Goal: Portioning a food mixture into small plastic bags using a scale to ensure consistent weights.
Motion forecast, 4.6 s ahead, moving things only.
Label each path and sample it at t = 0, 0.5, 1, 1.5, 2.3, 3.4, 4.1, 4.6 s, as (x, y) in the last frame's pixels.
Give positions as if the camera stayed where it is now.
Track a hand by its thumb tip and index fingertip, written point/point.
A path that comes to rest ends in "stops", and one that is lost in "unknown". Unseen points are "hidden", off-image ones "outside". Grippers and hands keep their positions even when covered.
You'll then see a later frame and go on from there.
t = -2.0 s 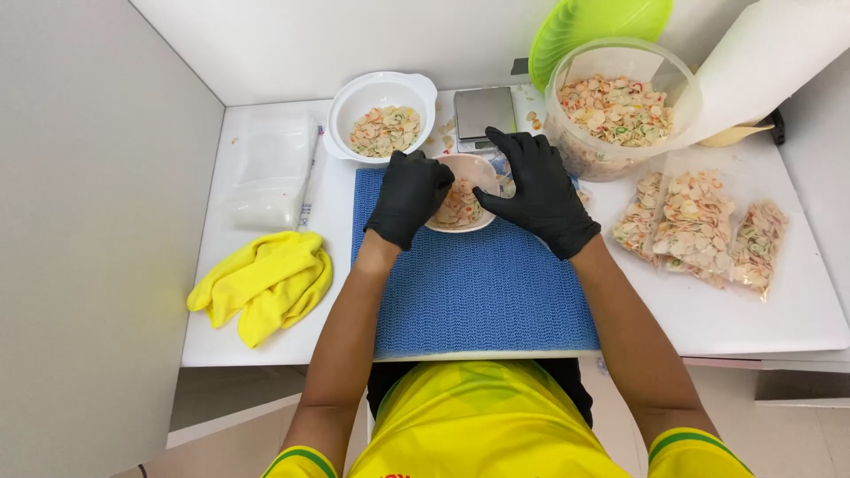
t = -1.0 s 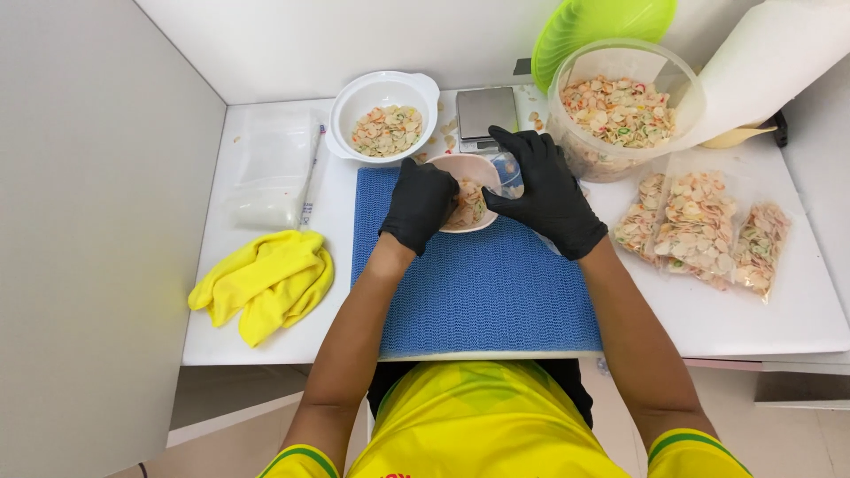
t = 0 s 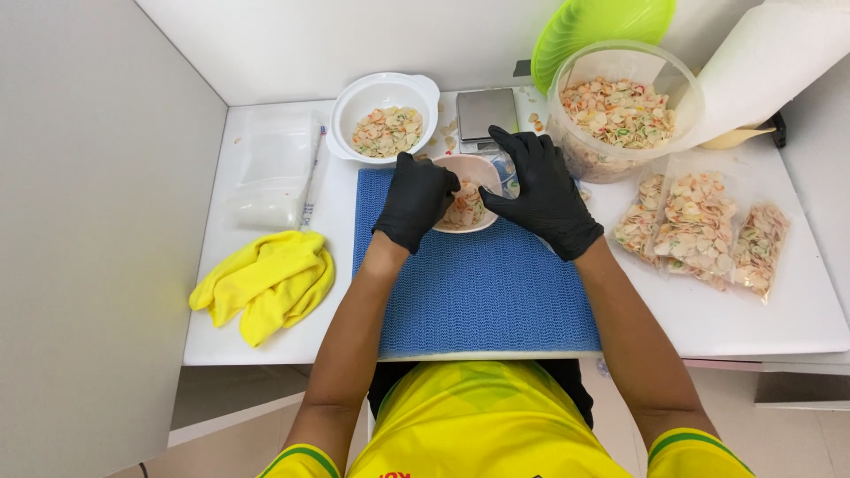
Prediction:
left hand: (446, 194)/(453, 189) (464, 165)/(466, 158) (466, 204)/(467, 188) (478, 153)/(484, 141) (473, 156)/(483, 145) (457, 202)/(451, 197) (477, 153)/(483, 138) (446, 199)/(442, 192)

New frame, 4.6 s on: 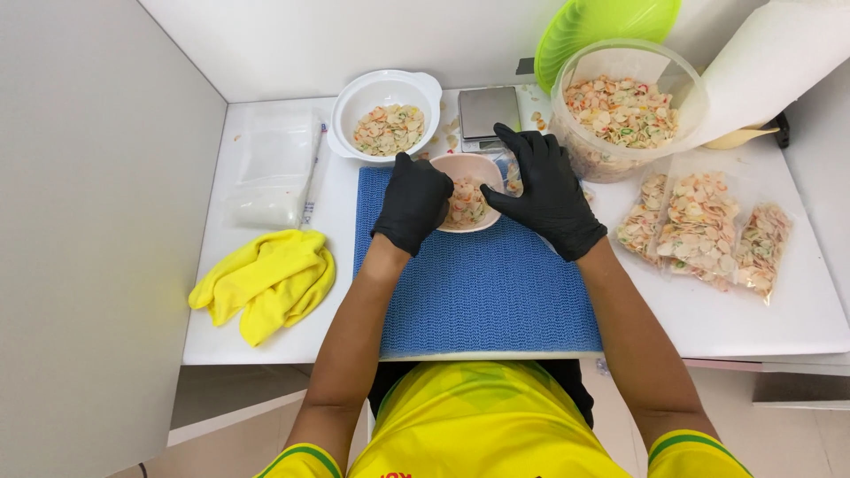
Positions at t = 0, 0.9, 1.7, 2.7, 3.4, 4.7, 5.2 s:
small clear plastic bag: (518, 187) (517, 187) (515, 189) (539, 175) (520, 184) (520, 196) (519, 196)
left hand: (447, 197)/(443, 190) (480, 148)/(483, 132) (457, 174)/(461, 164) (467, 171)/(463, 153) (472, 152)/(479, 140) (463, 199)/(459, 183) (470, 159)/(468, 152)
right hand: (476, 192)/(497, 126) (473, 192)/(497, 123) (474, 193)/(494, 127) (513, 155)/(546, 95) (484, 176)/(506, 114) (477, 193)/(497, 132) (476, 193)/(495, 134)

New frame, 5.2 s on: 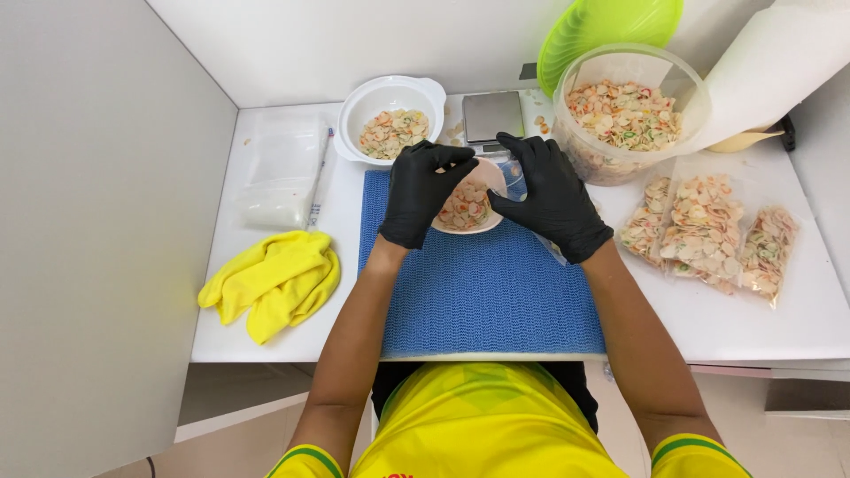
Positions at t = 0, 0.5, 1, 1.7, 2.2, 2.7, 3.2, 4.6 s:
left hand: (474, 161)/(472, 155) (466, 203)/(468, 195) (479, 172)/(479, 165) (456, 195)/(448, 186) (476, 156)/(482, 149) (463, 193)/(465, 187) (481, 164)/(488, 143) (459, 194)/(451, 188)

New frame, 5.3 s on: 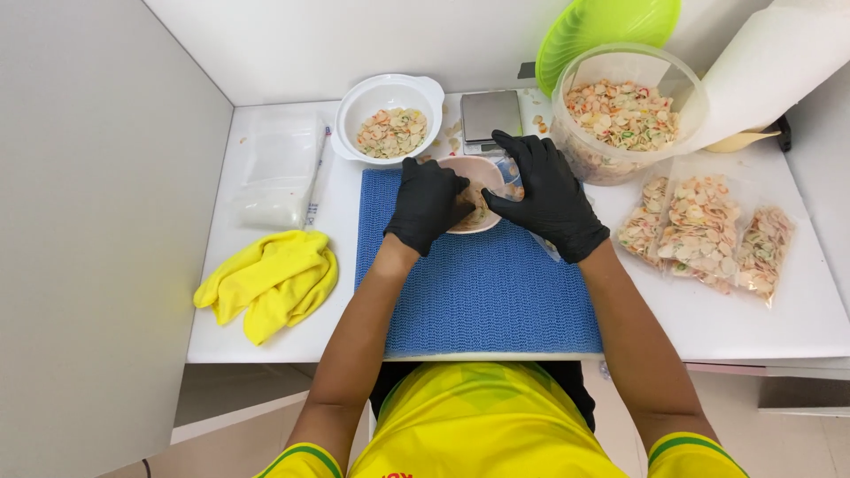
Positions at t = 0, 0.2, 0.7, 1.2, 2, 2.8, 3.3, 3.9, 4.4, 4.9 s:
left hand: (469, 206)/(464, 189) (463, 200)/(459, 192) (462, 163)/(460, 154) (456, 183)/(455, 181) (466, 194)/(461, 190) (465, 203)/(456, 189) (460, 162)/(456, 159) (454, 217)/(450, 200) (450, 208)/(454, 197) (480, 161)/(489, 153)

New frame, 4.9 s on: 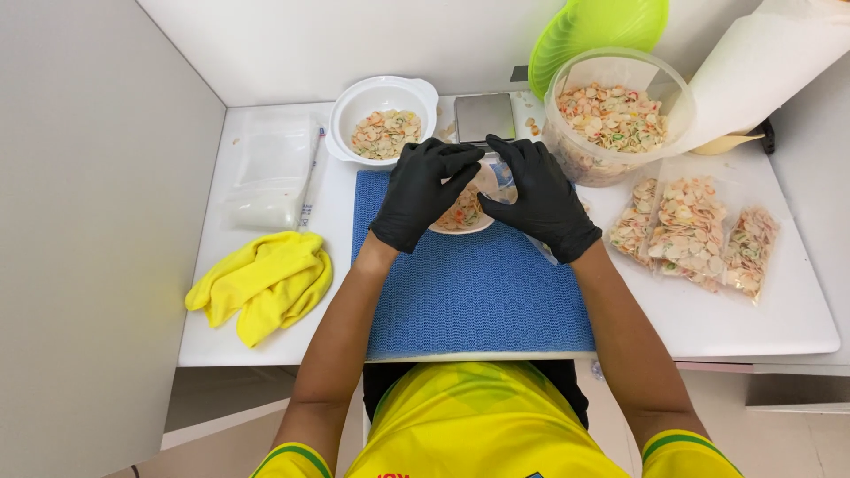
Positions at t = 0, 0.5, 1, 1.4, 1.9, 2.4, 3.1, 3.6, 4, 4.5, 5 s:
left hand: (476, 162)/(485, 153) (461, 193)/(454, 189) (462, 207)/(459, 187) (462, 179)/(462, 175) (458, 208)/(456, 194) (473, 165)/(482, 156) (473, 208)/(470, 198) (471, 161)/(478, 151) (454, 206)/(456, 196) (473, 160)/(482, 144) (462, 200)/(464, 191)

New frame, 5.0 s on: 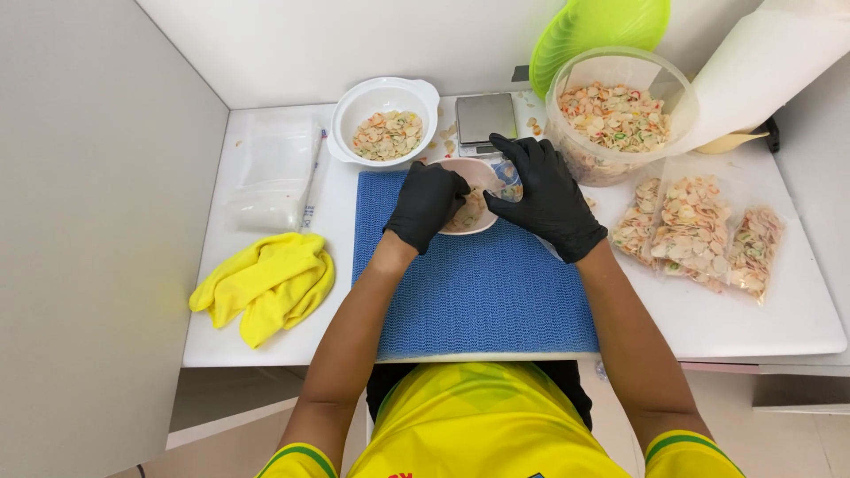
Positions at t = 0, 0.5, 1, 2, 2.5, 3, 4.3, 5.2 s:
left hand: (463, 201)/(465, 191) (463, 185)/(472, 158) (463, 193)/(454, 190) (462, 201)/(460, 194) (475, 163)/(471, 154) (456, 204)/(457, 195) (468, 163)/(469, 158) (458, 183)/(459, 179)

